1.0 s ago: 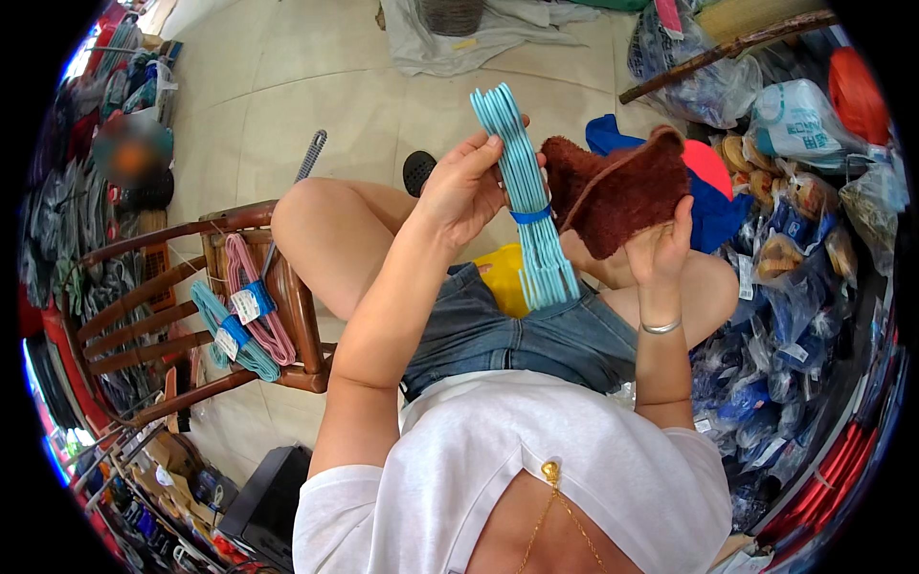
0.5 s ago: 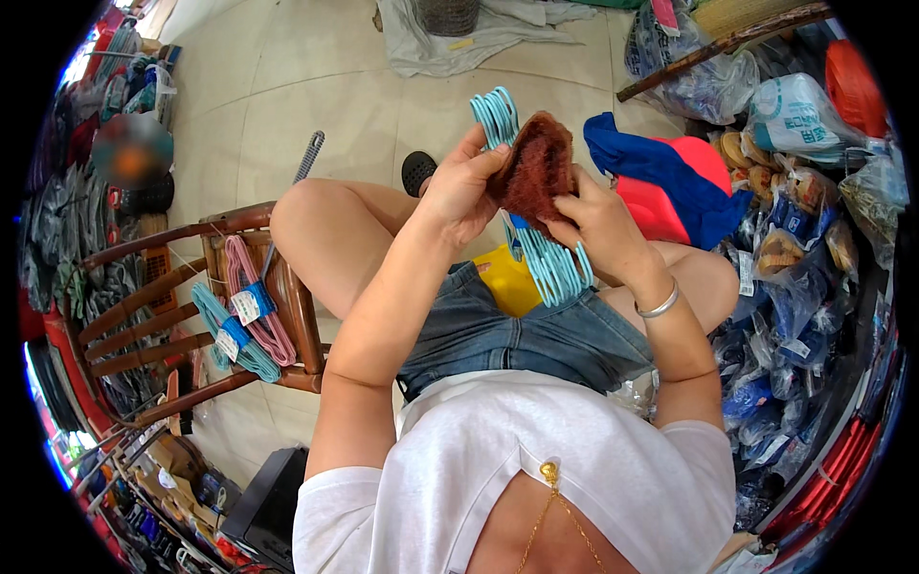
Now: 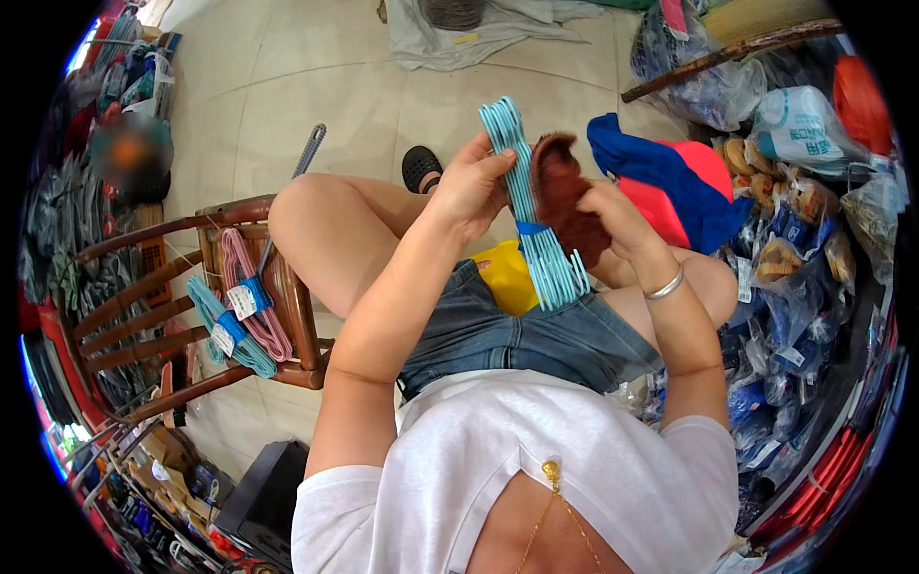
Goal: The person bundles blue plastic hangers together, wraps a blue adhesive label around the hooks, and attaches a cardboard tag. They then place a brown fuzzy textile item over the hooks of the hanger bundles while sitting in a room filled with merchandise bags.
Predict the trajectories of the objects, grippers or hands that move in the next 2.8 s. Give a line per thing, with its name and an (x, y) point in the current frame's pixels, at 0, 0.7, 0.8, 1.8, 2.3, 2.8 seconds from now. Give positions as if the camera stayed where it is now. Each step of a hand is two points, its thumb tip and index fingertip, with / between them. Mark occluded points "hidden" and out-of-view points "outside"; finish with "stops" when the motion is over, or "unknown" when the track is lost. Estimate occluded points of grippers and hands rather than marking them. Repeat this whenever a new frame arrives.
bundle of light blue hangers: (527, 212) (521, 200) (519, 199) (512, 161) (522, 202) (518, 204)
brown fuzzy cloth: (566, 201) (578, 172) (579, 172) (565, 220) (574, 235) (574, 233)
left hand: (516, 148)/(520, 121) (490, 138)/(491, 110) (490, 138)/(490, 109) (470, 147)/(467, 138) (500, 226)/(514, 191) (484, 230)/(511, 207)
right hand: (582, 200)/(554, 188) (583, 168)/(581, 140) (582, 181)/(578, 149) (576, 192)/(584, 165) (578, 192)/(579, 164) (568, 183)/(563, 156)

